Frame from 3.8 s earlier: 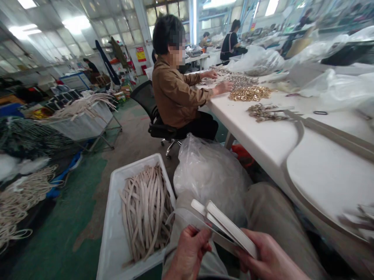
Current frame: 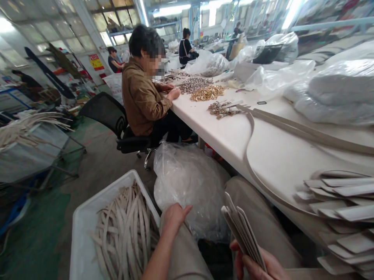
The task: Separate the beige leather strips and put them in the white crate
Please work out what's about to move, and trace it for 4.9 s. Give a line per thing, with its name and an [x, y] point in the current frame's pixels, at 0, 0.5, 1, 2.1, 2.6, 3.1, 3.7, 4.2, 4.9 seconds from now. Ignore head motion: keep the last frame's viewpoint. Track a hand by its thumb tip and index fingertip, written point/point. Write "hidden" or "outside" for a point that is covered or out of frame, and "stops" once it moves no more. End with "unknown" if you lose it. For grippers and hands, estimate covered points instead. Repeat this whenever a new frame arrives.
bundle of beige leather strips: [227, 230] [241, 231] [193, 223] [195, 218] [200, 239] [185, 238] [203, 233] [200, 243] [197, 242]
beige leather strip: hidden hidden hidden [178, 222] [188, 239] [174, 250] [189, 243] [188, 252] [186, 247]
clear plastic sleeve: hidden [181, 215] [183, 247] [130, 255] [139, 252] [157, 252] [148, 250] [145, 250] [150, 245]
left hand: [189, 206]/[184, 212] [175, 213]/[175, 213] [185, 252]/[182, 222] [121, 245]/[117, 254] [151, 244]/[148, 244] [175, 252]/[178, 245] [161, 245]/[161, 247] [156, 244]/[159, 248] [161, 241]/[162, 244]

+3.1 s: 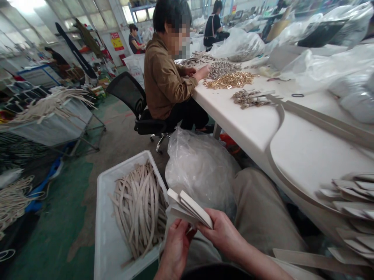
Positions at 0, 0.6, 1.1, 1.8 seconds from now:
bundle of beige leather strips: [196, 210] [214, 208] [211, 216] [208, 214]
beige leather strip: [186, 216] [201, 213] [199, 220] [198, 216]
clear plastic sleeve: [172, 215] [165, 212] [162, 211] [167, 209]
left hand: [188, 217]/[189, 214] [176, 209]/[174, 213] [172, 208]/[173, 213] [176, 206]/[176, 210]
right hand: [197, 224]/[198, 226] [208, 218]/[214, 231] [209, 228]/[214, 238] [206, 221]/[212, 232]

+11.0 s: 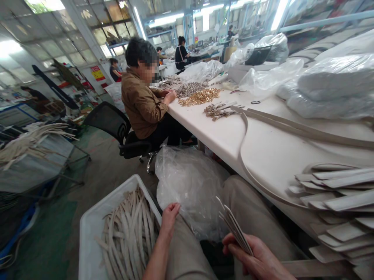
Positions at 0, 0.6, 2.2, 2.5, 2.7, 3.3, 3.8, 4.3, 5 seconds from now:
bundle of beige leather strips: [237, 232] [195, 234] [203, 210] [201, 223] [200, 228] [188, 240] [186, 236] [189, 247] [191, 244]
beige leather strip: hidden hidden hidden [189, 236] [190, 250] [182, 262] [182, 269] [166, 261] [175, 259]
clear plastic sleeve: hidden [181, 244] [114, 226] [82, 259] [122, 256] [156, 249] [156, 260] [136, 266] [145, 255]
left hand: [181, 201]/[180, 207] [177, 251]/[178, 246] unknown
right hand: [224, 244]/[222, 248] [186, 245]/[186, 264] [197, 218]/[193, 225] [195, 234]/[199, 255] [191, 248]/[200, 254] [190, 260]/[194, 263] [184, 256]/[185, 258] [183, 270]/[186, 270] [187, 265]/[184, 252]

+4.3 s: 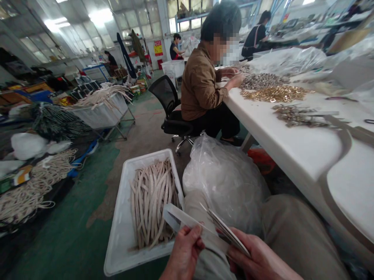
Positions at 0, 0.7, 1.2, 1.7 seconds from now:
bundle of beige leather strips: [228, 233] [228, 232] [232, 233] [237, 234]
beige leather strip: [202, 230] [210, 233] [217, 237] [219, 235]
clear plastic sleeve: [175, 218] [183, 214] [187, 216] [196, 221]
left hand: [202, 225]/[200, 226] [211, 230]/[210, 229] [213, 230]/[210, 227] [224, 236]/[223, 234]
right hand: [221, 247]/[218, 248] [224, 246]/[215, 233] unknown

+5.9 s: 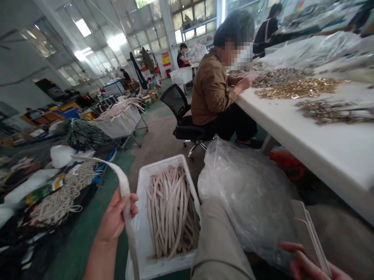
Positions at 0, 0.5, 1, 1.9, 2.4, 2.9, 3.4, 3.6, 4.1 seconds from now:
bundle of beige leather strips: hidden hidden [340, 279] [345, 277] [294, 249] [263, 228] [294, 215] [290, 218] [283, 198]
clear plastic sleeve: hidden hidden hidden [222, 204] [244, 237] [256, 236] [279, 234] [276, 233] [263, 248]
left hand: [128, 194]/[129, 188] [214, 193]/[213, 196] [231, 200]/[227, 199] [222, 211]/[220, 214] [242, 245]/[234, 250] [254, 224]/[245, 231] [268, 250]/[261, 245] [288, 245]/[274, 229] [277, 273]/[269, 259]

